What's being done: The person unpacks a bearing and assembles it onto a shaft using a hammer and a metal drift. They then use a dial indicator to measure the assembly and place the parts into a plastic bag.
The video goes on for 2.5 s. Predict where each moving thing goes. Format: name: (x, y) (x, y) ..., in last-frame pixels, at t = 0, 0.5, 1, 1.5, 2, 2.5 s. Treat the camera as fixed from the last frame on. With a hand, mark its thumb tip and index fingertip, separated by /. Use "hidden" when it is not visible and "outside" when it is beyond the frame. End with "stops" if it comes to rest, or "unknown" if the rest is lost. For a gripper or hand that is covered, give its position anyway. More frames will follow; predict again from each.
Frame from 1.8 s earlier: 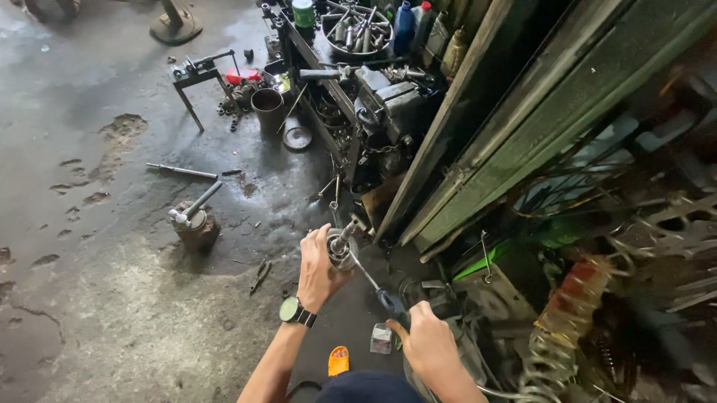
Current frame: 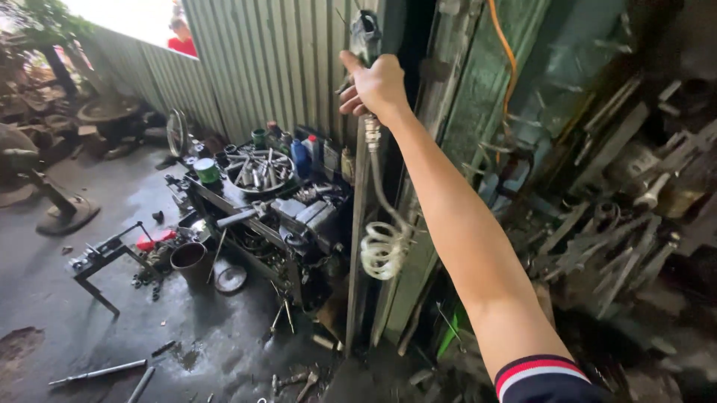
right hand: (344, 56)/(353, 87) (405, 324)/(408, 328) outside unknown

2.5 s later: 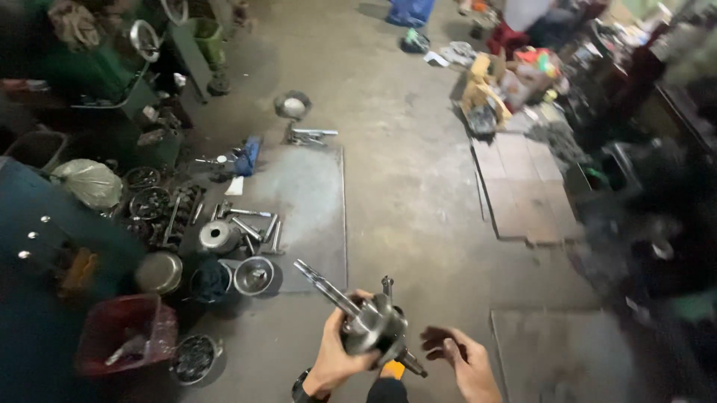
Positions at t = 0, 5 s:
steel crankshaft with connecting rod: (373, 328) (239, 154)
left hand: (370, 346)/(367, 297) (227, 164)/(223, 159)

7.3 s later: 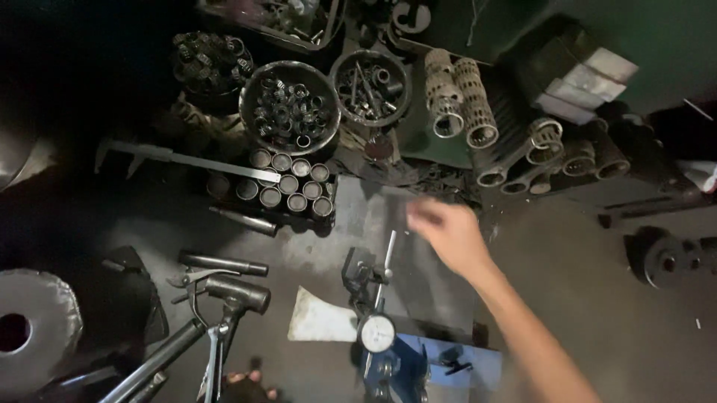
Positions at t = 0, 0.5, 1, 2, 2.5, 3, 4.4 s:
steel crankshaft with connecting rod: (235, 397) (239, 309) (324, 193) (340, 201) (307, 214) (351, 178) (257, 293)
small brown oil squeeze bottle: (380, 146) (395, 181) (444, 185) (436, 200) (459, 217) (451, 193) (456, 241)
right hand: (412, 224)/(411, 208) (386, 196)/(399, 178) (469, 217)/(464, 180) (457, 224)/(452, 198) (458, 238)/(464, 211) (462, 209)/(459, 185) (416, 241)/(441, 205)

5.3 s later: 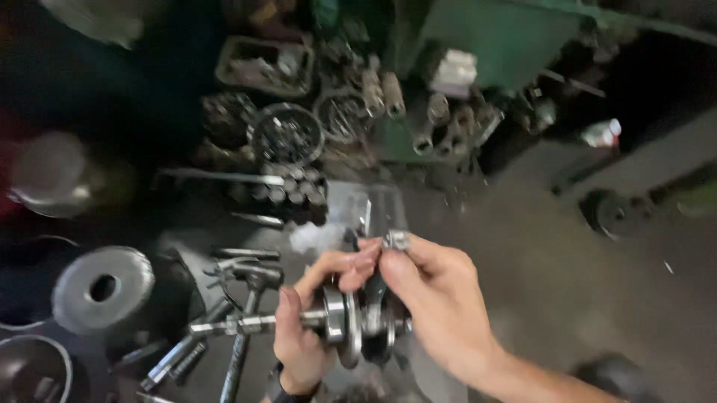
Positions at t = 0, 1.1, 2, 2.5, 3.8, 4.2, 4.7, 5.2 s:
steel crankshaft with connecting rod: (358, 322) hidden (293, 366) (299, 370) (352, 358) (420, 334) (418, 325) (417, 326)
right hand: (382, 260)/(359, 268) (424, 319)/(442, 313) (461, 321)/(481, 319) (431, 334)/(439, 296) (470, 273)/(469, 263) (463, 297)/(435, 301) (455, 303)/(435, 304) (439, 304)/(425, 308)

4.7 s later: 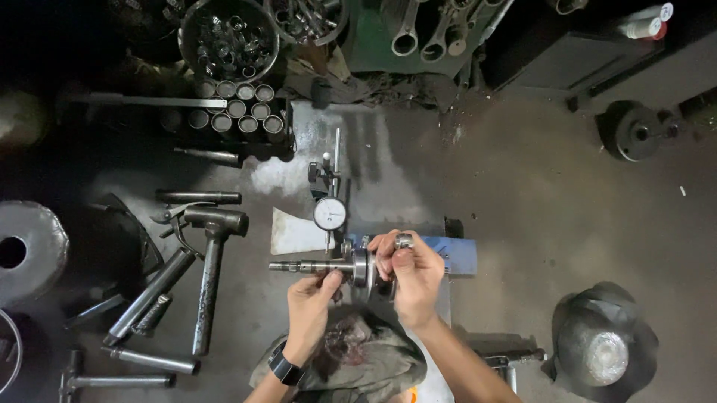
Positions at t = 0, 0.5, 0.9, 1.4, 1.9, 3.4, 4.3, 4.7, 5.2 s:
steel crankshaft with connecting rod: (371, 272) (371, 271) (371, 270) (376, 261) (376, 266) (377, 274) (379, 290) stops
left hand: (337, 276)/(341, 276) (339, 273)/(345, 289) (340, 272)/(347, 287) (335, 272)/(338, 269) (351, 283)/(349, 276) (345, 283)/(348, 272) (357, 308)/(348, 278) stops
right hand: (405, 252)/(385, 252) (390, 251)/(377, 254) (390, 251)/(377, 254) (430, 275)/(396, 269) (429, 256)/(418, 275) (379, 271)/(380, 239) (431, 296)/(426, 295) (429, 294)/(425, 276) (434, 287)/(426, 301)

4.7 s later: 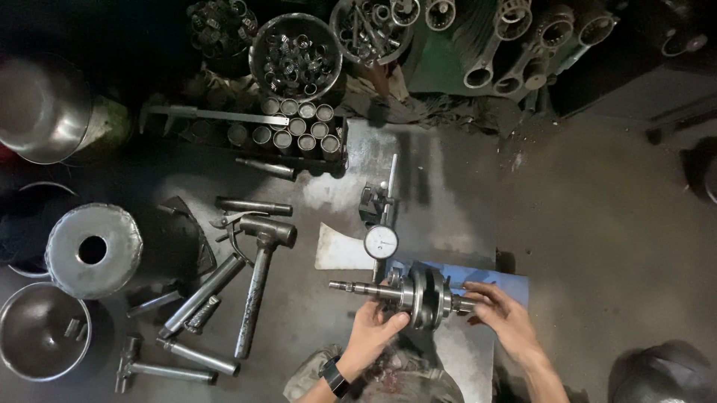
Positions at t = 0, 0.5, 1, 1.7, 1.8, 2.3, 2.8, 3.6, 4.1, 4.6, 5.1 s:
steel crankshaft with connecting rod: (422, 296) (422, 296) (422, 295) (421, 293) (420, 292) (416, 288) (420, 288) (412, 281) (419, 283) (427, 287) (428, 288)
left hand: (404, 315)/(394, 282) (404, 315)/(395, 283) (403, 314)/(392, 281) (401, 312)/(392, 279) (400, 311)/(391, 279) (395, 308)/(388, 279) (396, 311)/(384, 274) (387, 306)/(379, 277) (393, 309)/(382, 274) (398, 320)/(388, 285) (395, 315)/(390, 290)
right hand: (475, 308)/(470, 288) (477, 299)/(467, 313) (476, 301)/(464, 298) (476, 295)/(465, 309) (469, 299)/(462, 306) (470, 291)/(460, 290) (466, 307)/(466, 284) (462, 280)/(458, 260) (452, 280)/(455, 275) (484, 285)/(496, 290) (479, 286)/(501, 287)

